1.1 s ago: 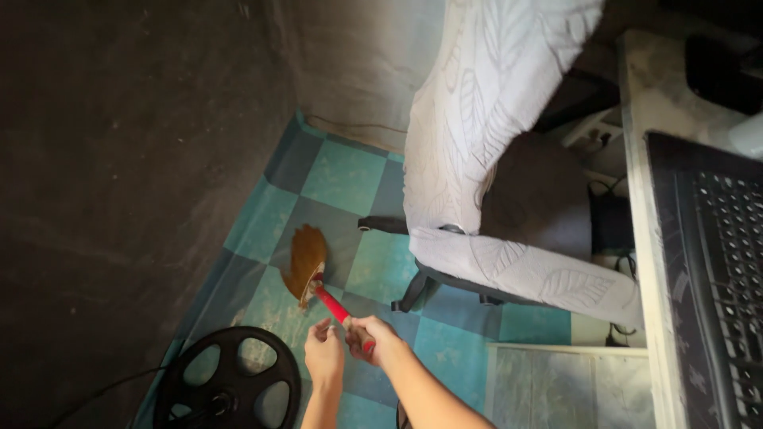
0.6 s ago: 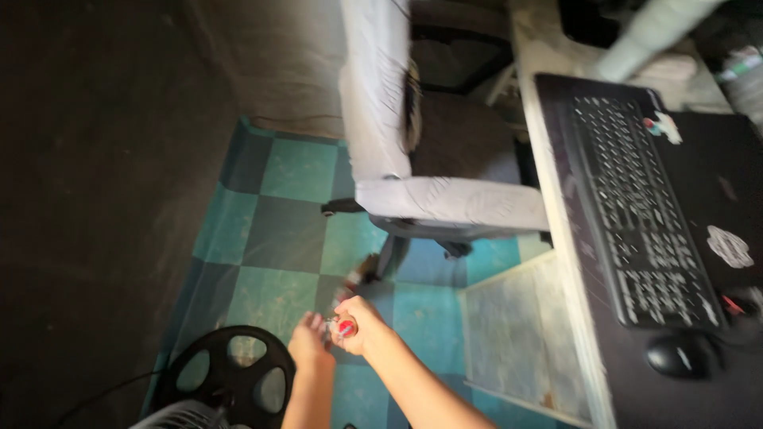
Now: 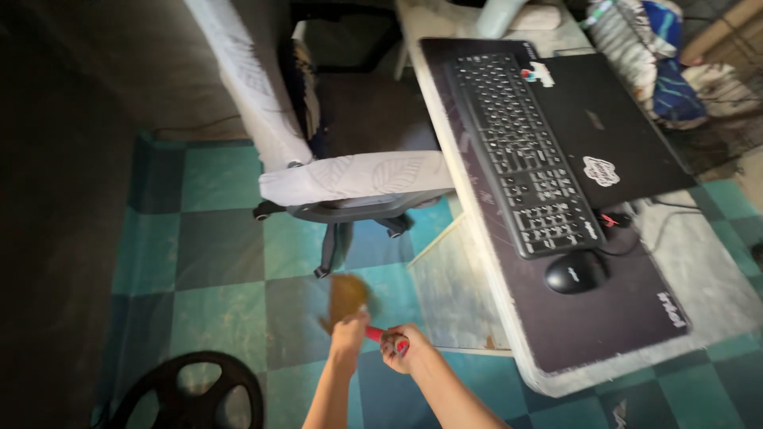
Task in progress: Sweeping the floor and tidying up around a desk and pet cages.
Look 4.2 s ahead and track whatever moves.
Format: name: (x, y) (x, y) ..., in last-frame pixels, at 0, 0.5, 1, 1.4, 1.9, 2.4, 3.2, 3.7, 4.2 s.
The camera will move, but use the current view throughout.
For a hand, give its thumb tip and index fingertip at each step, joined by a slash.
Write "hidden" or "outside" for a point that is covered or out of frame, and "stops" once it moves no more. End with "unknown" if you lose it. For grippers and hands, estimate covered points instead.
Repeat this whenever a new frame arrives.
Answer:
red-handled broom with brown bristles: (361, 325) (387, 283) (407, 351) (431, 378) (406, 367) (403, 350) (396, 412) outside outside
left hand: (362, 311)/(367, 320) (384, 313)/(386, 311) (393, 369)/(398, 360) (403, 389)/(405, 383) (385, 393)/(394, 387) (382, 396)/(391, 387) (399, 395)/(405, 388) (516, 417)/(520, 416) (581, 418)/(582, 418)
right hand: (387, 329)/(389, 333) (409, 310)/(406, 312) (416, 371)/(420, 377) (433, 394)/(431, 391) (451, 387)/(446, 393) (448, 375)/(443, 384) outside outside outside

